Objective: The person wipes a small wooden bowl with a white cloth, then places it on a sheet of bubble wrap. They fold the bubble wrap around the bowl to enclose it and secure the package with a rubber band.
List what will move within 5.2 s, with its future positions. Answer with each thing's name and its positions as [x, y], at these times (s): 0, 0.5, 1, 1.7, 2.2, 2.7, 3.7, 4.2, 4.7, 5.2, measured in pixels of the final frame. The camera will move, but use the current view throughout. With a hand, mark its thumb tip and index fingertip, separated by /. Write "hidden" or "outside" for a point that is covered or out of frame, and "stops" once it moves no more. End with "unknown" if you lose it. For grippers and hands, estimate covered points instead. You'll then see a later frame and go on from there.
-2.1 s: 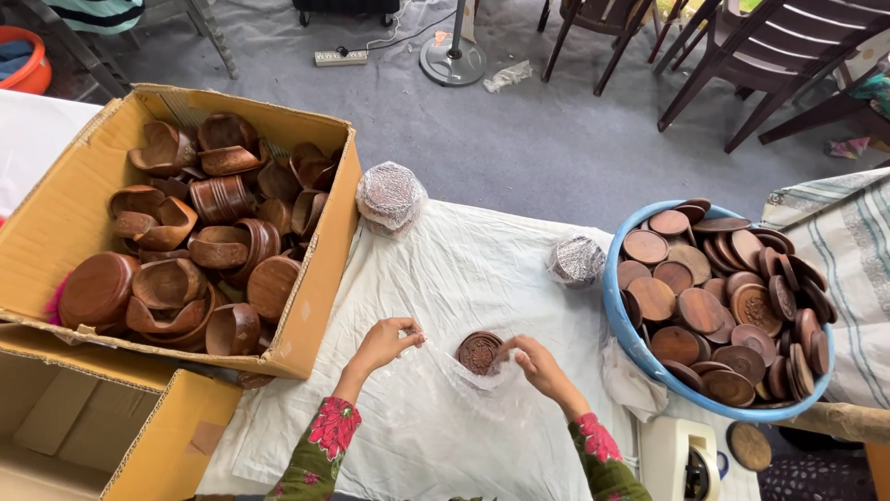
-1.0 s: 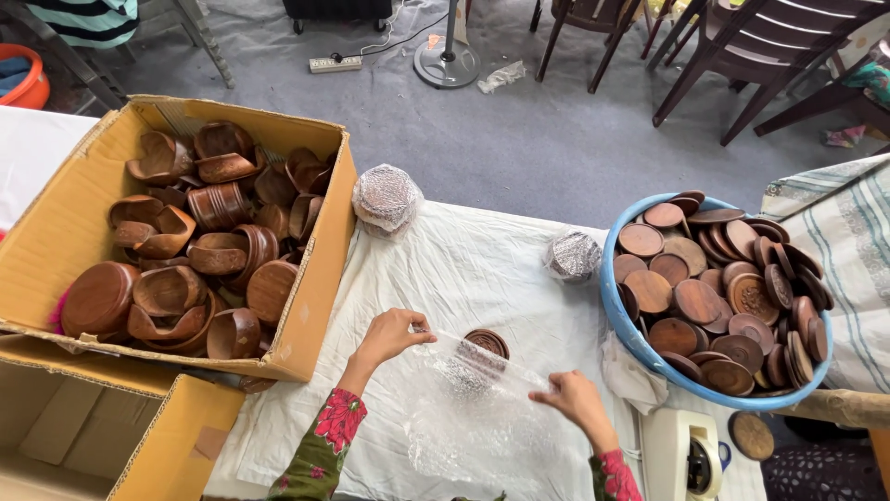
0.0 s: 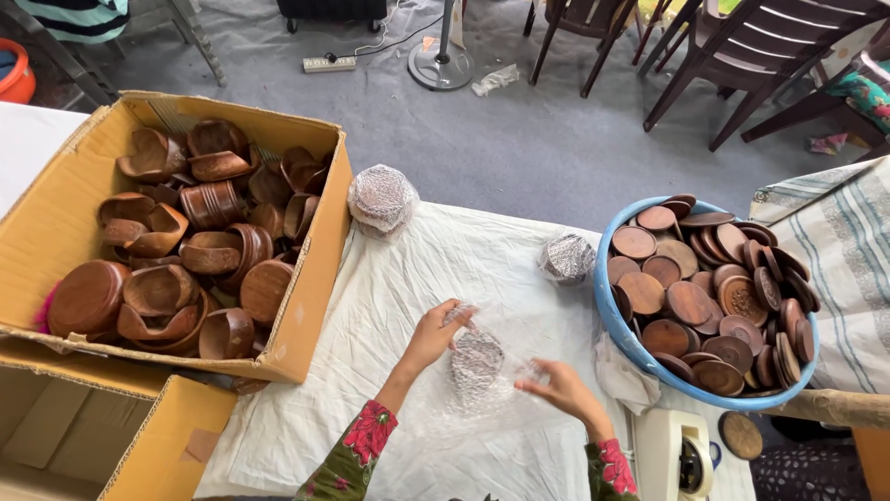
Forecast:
clear bubble wrap sheet: [494, 369] [489, 387] [478, 385] [466, 381] [450, 387] [438, 395] [455, 391] [457, 410] [467, 434] [467, 434]
small round wooden bowl: [477, 356] [477, 356] [477, 356] [477, 356] [477, 356] [475, 357] [515, 360] [484, 376] [486, 368] [477, 387]
left hand: [472, 315]/[466, 308] [421, 312]/[415, 295] [465, 365]/[454, 354] [453, 311]/[440, 320] [452, 312]/[437, 318] [433, 312]/[420, 322] [469, 295]/[459, 304] [442, 299]/[423, 293] [467, 407]/[460, 386] [478, 402]/[466, 352]
right hand: [518, 384]/[527, 362] [558, 334]/[557, 322] [528, 333]/[522, 320] [535, 334]/[516, 338] [493, 354]/[498, 346] [452, 376]/[481, 331] [488, 385]/[519, 340] [468, 407]/[480, 360] [467, 391]/[488, 358] [486, 373]/[477, 374]

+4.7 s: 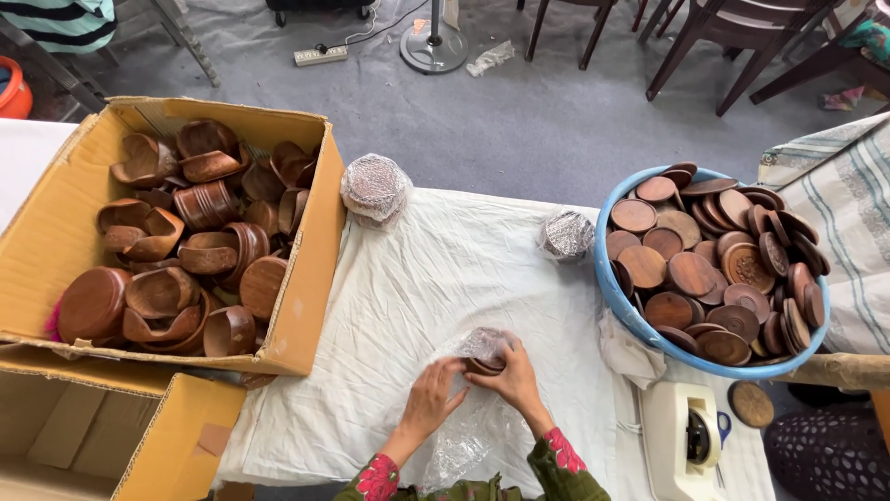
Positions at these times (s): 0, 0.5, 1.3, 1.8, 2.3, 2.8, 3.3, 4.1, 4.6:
clear bubble wrap sheet: [466, 417] [466, 417] [466, 417] [460, 412] [473, 405] [472, 400] [467, 406] [469, 394] [479, 395]
small round wooden bowl: [485, 354] [478, 373] [469, 364] [468, 370] [466, 367] [468, 361] stops
left hand: [469, 393]/[460, 372] [478, 387]/[465, 339] [467, 355]/[449, 355] [455, 329]/[445, 319] [449, 316]/[440, 283] [478, 403]/[458, 370] [470, 425]/[428, 363] [473, 454]/[470, 448] [461, 451]/[460, 450]
right hand: [468, 377]/[487, 343] [486, 359]/[479, 359] [484, 357]/[479, 361] [480, 360]/[477, 363] [474, 356]/[477, 359] [486, 348]/[482, 348] [481, 349]/[495, 335] [552, 417]/[541, 403] [558, 402]/[553, 393]

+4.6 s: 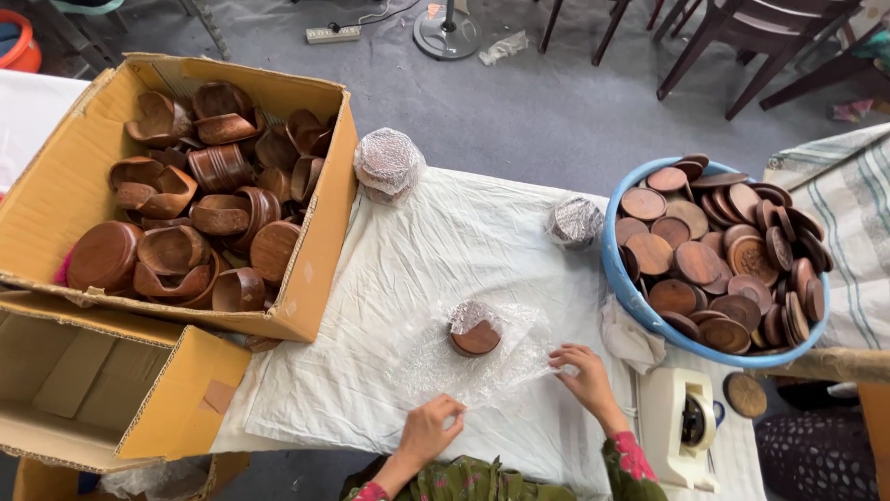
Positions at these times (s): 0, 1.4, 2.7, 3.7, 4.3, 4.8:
clear bubble wrap sheet: [480, 362] [477, 357] [491, 363] [489, 355] [472, 334] [468, 329]
left hand: [460, 413]/[459, 412] [447, 339]/[455, 314] [469, 353]/[455, 314] [491, 353]/[491, 326] [467, 342]/[469, 335] [437, 366]/[425, 343]
right hand: [557, 373]/[553, 363] [502, 335]/[485, 300] [535, 319]/[519, 302] [526, 399]/[512, 376] [479, 316]/[475, 308] [466, 304]/[466, 301]

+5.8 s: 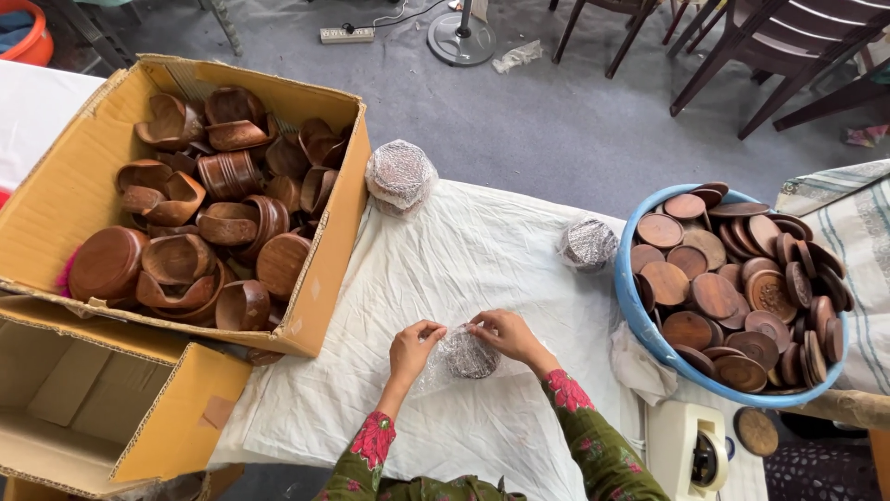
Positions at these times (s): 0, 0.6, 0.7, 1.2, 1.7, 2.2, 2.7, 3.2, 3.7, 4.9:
clear bubble wrap sheet: [470, 356] [462, 351] [463, 351] [465, 350] [455, 350] [452, 355] [478, 357] [480, 358] [474, 353] [463, 355]
left hand: [444, 331]/[441, 330] [439, 327]/[437, 324] [438, 327]/[435, 317] [437, 327]/[412, 306] [391, 321]/[383, 319] [529, 410]/[530, 384] [496, 367]/[476, 324] [496, 367]/[476, 325] [494, 366]/[475, 325] [403, 350]/[390, 335]
right hand: [472, 331]/[472, 324] [481, 328]/[479, 321] [482, 327]/[482, 323] [486, 327]/[494, 323] [485, 324]/[493, 319] [486, 326]/[494, 321] [514, 338]/[520, 333] [527, 362]/[516, 338] [544, 324]/[552, 311] [466, 358]/[477, 320]

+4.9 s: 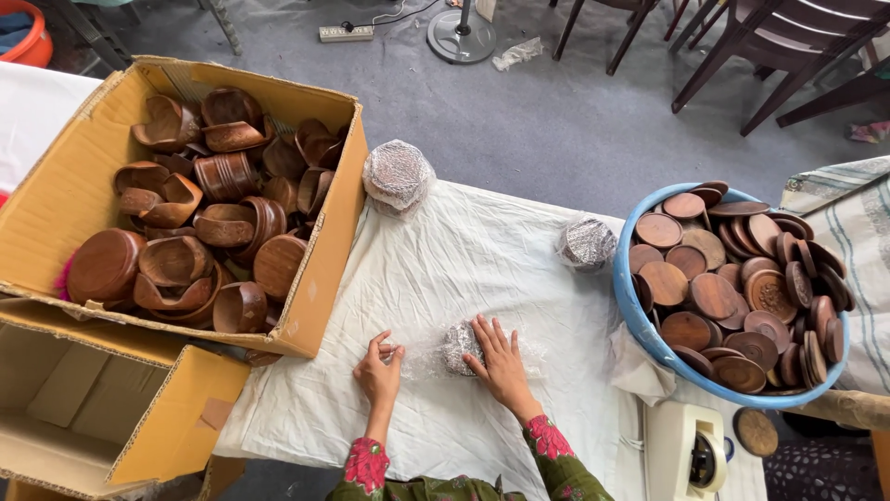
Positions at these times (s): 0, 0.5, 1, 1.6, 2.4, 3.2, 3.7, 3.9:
left hand: [402, 349]/[389, 333] [472, 381]/[482, 376] [490, 377]/[466, 323] [490, 368]/[467, 323] stops
right hand: [464, 356]/[476, 319] [466, 359]/[477, 321] [466, 359]/[473, 319] [539, 329]/[531, 317] [620, 405]/[628, 397] outside/[700, 493] outside [731, 497]/[733, 490]

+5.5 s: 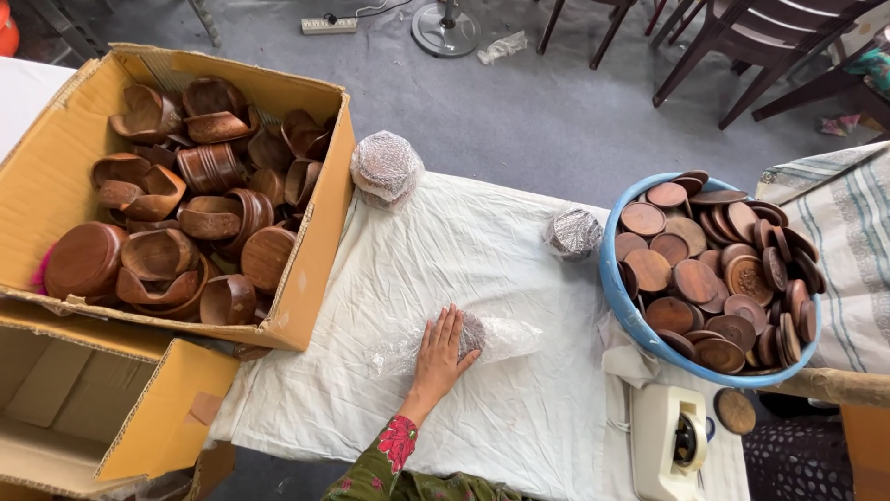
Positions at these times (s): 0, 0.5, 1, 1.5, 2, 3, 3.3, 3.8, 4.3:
left hand: [478, 352]/[457, 310] [476, 353]/[454, 311] [477, 349]/[454, 307] [456, 325]/[457, 308] [442, 310]/[442, 303] [448, 313]/[445, 306] [449, 313]/[444, 305] [455, 319]/[446, 304] [462, 322]/[446, 304]

